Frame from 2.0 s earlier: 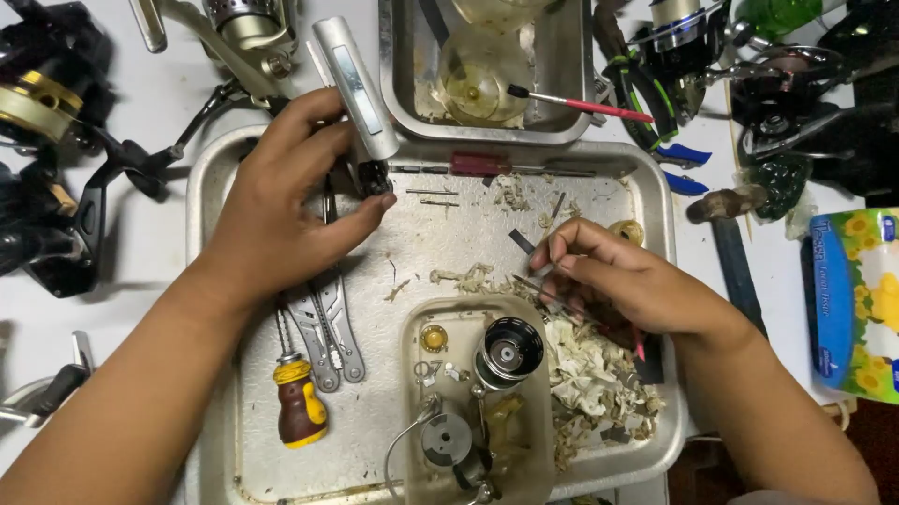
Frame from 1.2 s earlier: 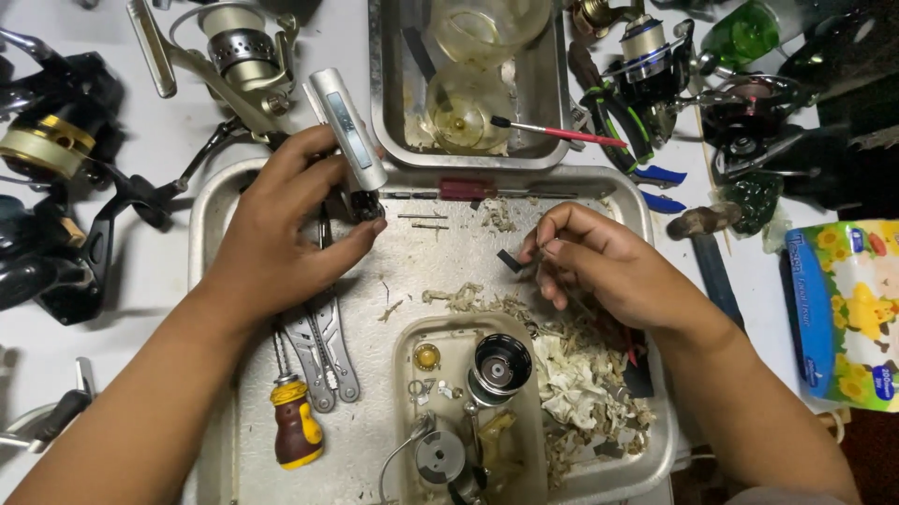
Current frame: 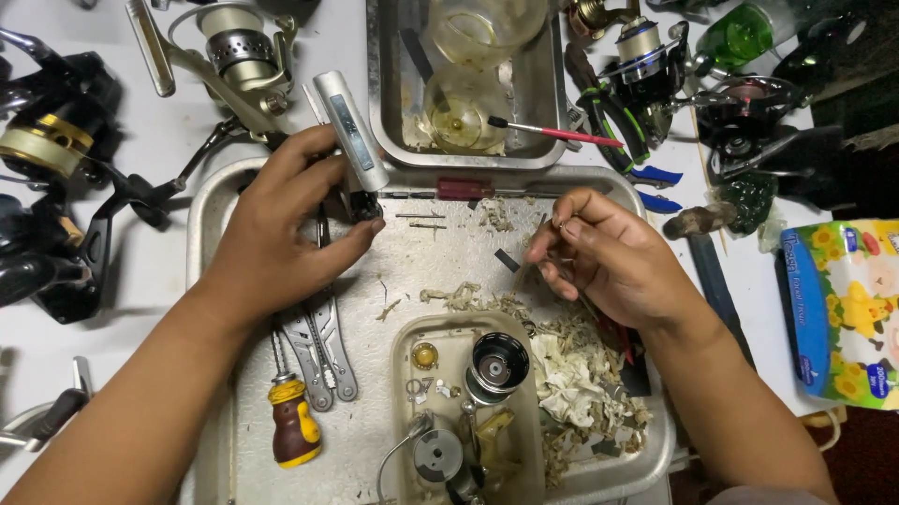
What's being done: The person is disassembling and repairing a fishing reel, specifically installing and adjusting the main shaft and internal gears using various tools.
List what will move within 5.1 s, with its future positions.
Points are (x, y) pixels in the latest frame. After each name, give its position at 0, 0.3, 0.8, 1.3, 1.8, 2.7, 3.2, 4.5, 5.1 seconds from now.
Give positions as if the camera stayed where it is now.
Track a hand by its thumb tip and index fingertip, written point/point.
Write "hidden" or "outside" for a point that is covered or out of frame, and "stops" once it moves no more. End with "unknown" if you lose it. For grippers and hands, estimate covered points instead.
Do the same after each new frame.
silver fishing reel body: (353, 156) (354, 157) (355, 157) (352, 156) (351, 156) (349, 156) (347, 156) (395, 192) (393, 193)
long screwdriver with dark red handle: (603, 328) (603, 328) (603, 328) (603, 328) (603, 328) (603, 328) (603, 328) (521, 244) (482, 208)
left hand: (378, 224)/(361, 170) (377, 224)/(366, 169) (378, 226)/(364, 171) (376, 226)/(360, 174) (379, 225)/(366, 165) (379, 225)/(376, 151) (378, 226)/(375, 151) (391, 257)/(397, 195) (386, 253)/(396, 188)
right hand: (566, 228)/(560, 227) (566, 226)/(558, 227) (560, 240)/(554, 240) (561, 251)/(559, 250) (563, 249)/(565, 248) (571, 251)/(571, 248) (579, 259)/(569, 235) (538, 263)/(500, 236) (486, 209)/(458, 208)

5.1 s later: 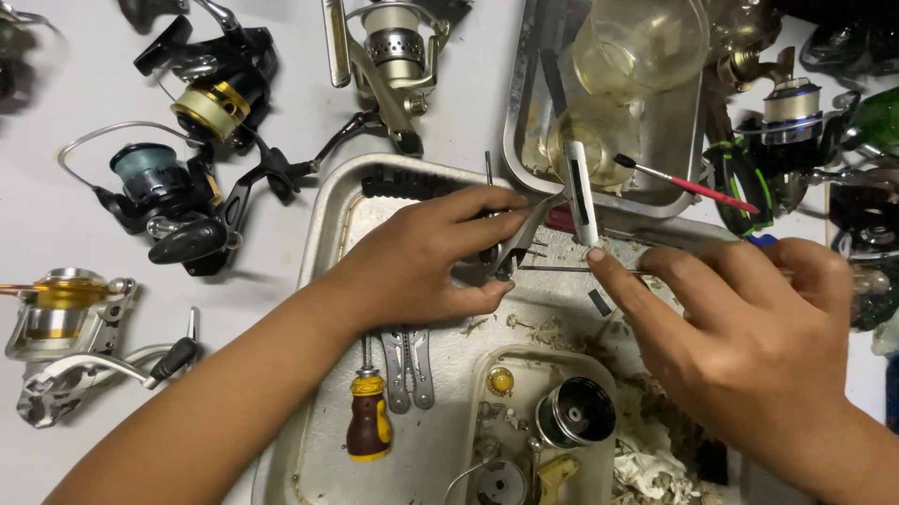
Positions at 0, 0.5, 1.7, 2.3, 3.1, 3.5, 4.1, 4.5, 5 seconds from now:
silver fishing reel body: (528, 227) (523, 232) (523, 233) (523, 233) (520, 235) (519, 236) (519, 238) (521, 238) (525, 258)
long screwdriver with dark red handle: (639, 272) (627, 272) (625, 273) (601, 271) (586, 272) (589, 275) (591, 273) (555, 277) (630, 321)
left hand: (504, 284)/(534, 224) (504, 285)/(533, 220) (504, 287)/(537, 220) (501, 283)/(539, 220) (502, 284)/(537, 219) (502, 286)/(535, 221) (503, 287)/(537, 222) (502, 289)/(537, 224) (498, 310)/(540, 245)
right hand: (632, 269)/(600, 261) (605, 264)/(595, 272) (583, 270)/(569, 262) (551, 297)/(602, 275) (554, 281)/(588, 244) (549, 283)/(579, 249) (552, 286)/(583, 238) (579, 274)/(631, 285) (644, 369)/(635, 337)

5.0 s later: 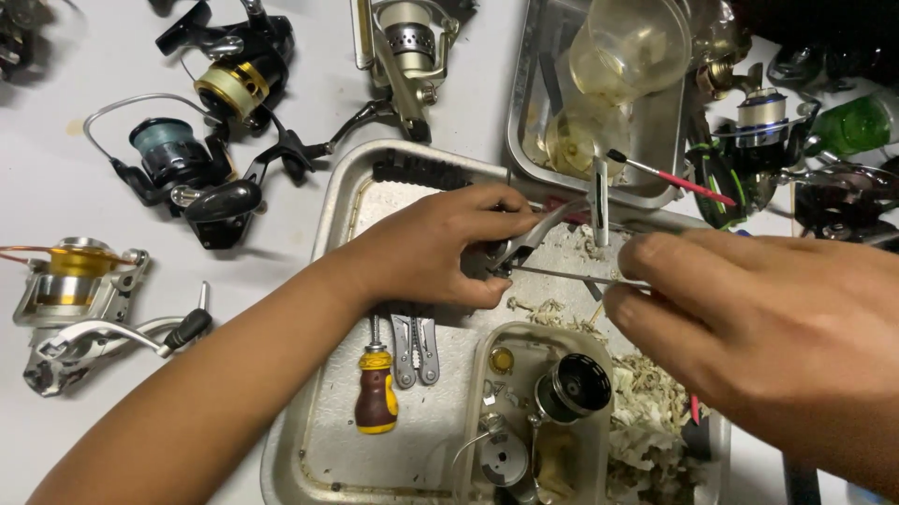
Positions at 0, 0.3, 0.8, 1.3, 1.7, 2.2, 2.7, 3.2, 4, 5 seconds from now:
silver fishing reel body: (530, 238) (532, 245) (529, 230) (524, 232) (524, 234) (525, 231) (525, 235) (528, 234) (521, 230) (519, 262)
long screwdriver with dark red handle: (632, 283) (643, 281) (645, 257) (636, 235) (632, 231) (647, 231) (648, 241) (655, 251) (672, 256) (645, 298)
left hand: (504, 287)/(543, 226) (505, 300)/(544, 231) (501, 285)/(538, 224) (500, 281)/(537, 220) (501, 286)/(531, 227) (501, 285)/(537, 221) (502, 295)/(534, 227) (502, 293)/(550, 213) (516, 269)/(539, 219) (508, 306)/(525, 260)
right hand: (644, 327)/(636, 299) (640, 311)/(615, 255) (660, 262)/(662, 238) (661, 247)/(646, 219) (667, 238)/(643, 212) (675, 243)/(674, 208) (670, 253)/(669, 222) (691, 274)/(665, 229) (702, 283)/(692, 239) (697, 313)/(670, 290)

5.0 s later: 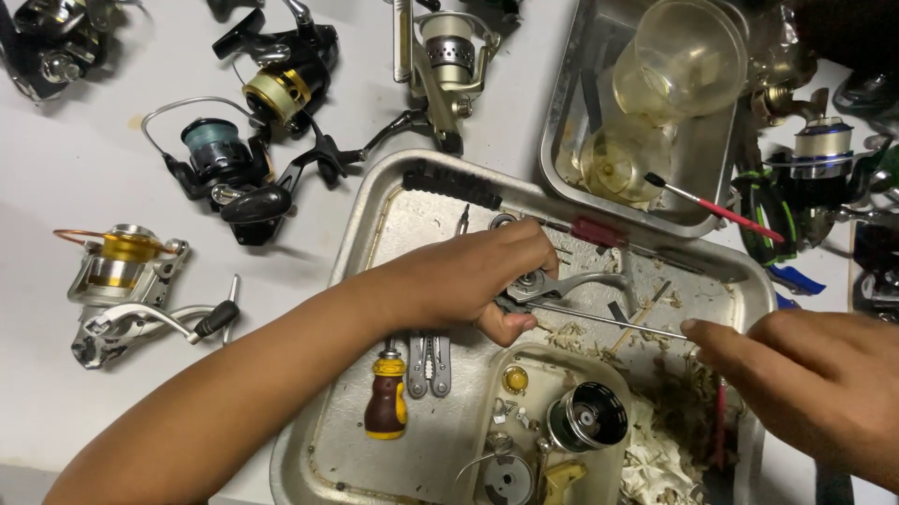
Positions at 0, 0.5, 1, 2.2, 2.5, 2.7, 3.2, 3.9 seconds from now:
long screwdriver with dark red handle: (671, 335) (673, 339) (655, 348) (651, 344) (644, 335) (651, 338) (669, 344) (674, 348)
left hand: (524, 329)/(546, 283) (525, 330)/(549, 286) (519, 351)/(550, 291) (514, 336)/(545, 285) (523, 330)/(548, 278) (520, 332)/(543, 274) (510, 321)/(543, 272) (515, 328)/(547, 268)
right hand: (727, 358)/(699, 330) (704, 343)/(673, 335) (714, 378)/(661, 333) (673, 375)/(644, 337) (673, 361)/(641, 327) (684, 337)/(639, 326) (652, 354)/(648, 333) (709, 351)/(692, 335)

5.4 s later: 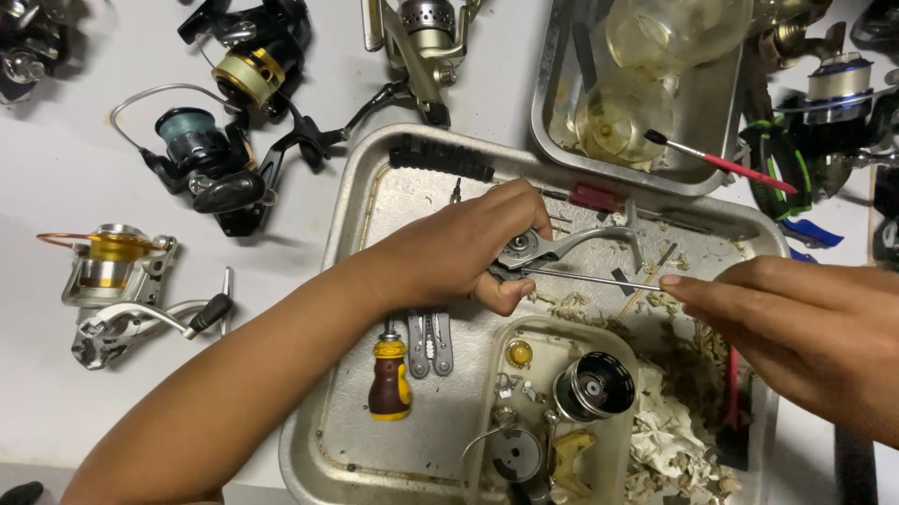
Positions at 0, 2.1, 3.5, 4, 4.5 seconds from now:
long screwdriver with dark red handle: (660, 289) (733, 307) (667, 294) (649, 292) (637, 285)
right hand: (715, 327)/(671, 281) (766, 315)/(752, 304) (667, 297)/(673, 278) (649, 301)/(641, 271) (645, 303)/(631, 278)

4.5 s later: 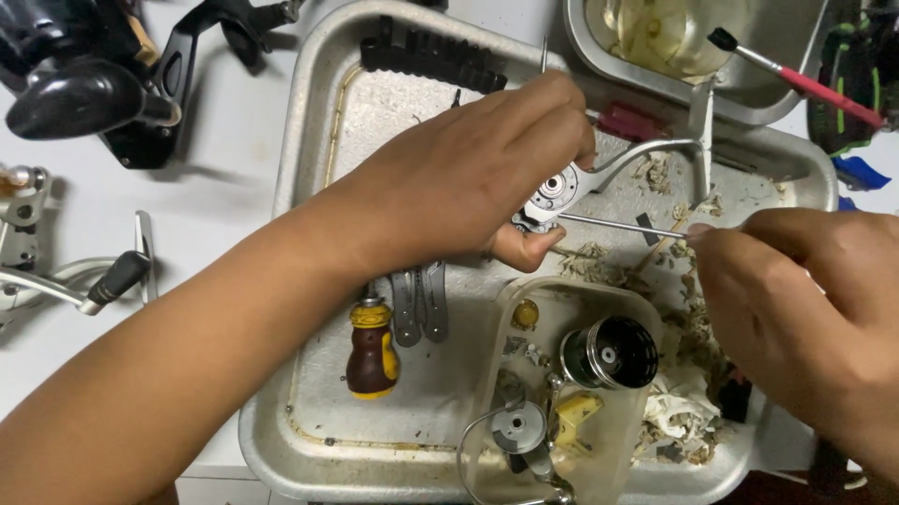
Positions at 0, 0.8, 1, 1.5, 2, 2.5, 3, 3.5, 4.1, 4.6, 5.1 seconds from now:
silver fishing reel body: (569, 184) (562, 172) (561, 166) (562, 167) (561, 176) (560, 183) (558, 188) (558, 194) (558, 195) (559, 193) (558, 165)
long screwdriver with dark red handle: (695, 237) (716, 239) (709, 235) (716, 228) (715, 227) (705, 228) (715, 228) (723, 227) (739, 234) (750, 249) (760, 250)
left hand: (534, 236)/(576, 158) (542, 236)/(578, 147) (544, 231)/(575, 147) (554, 238)/(573, 157) (545, 243)/(573, 162) (538, 243)/(576, 170) (537, 248)/(572, 169) (530, 253)/(574, 176) (529, 248)/(568, 173) (531, 251)/(567, 173) (541, 227)/(572, 150)
right hand: (702, 260)/(690, 228) (739, 237)/(728, 250) (732, 231)/(718, 237) (724, 227)/(723, 229) (708, 222)/(706, 219) (707, 231)/(703, 227) (698, 236)/(707, 225) (721, 226)/(706, 217) (736, 242)/(730, 230) (757, 238)/(738, 249) (757, 284)/(746, 238)

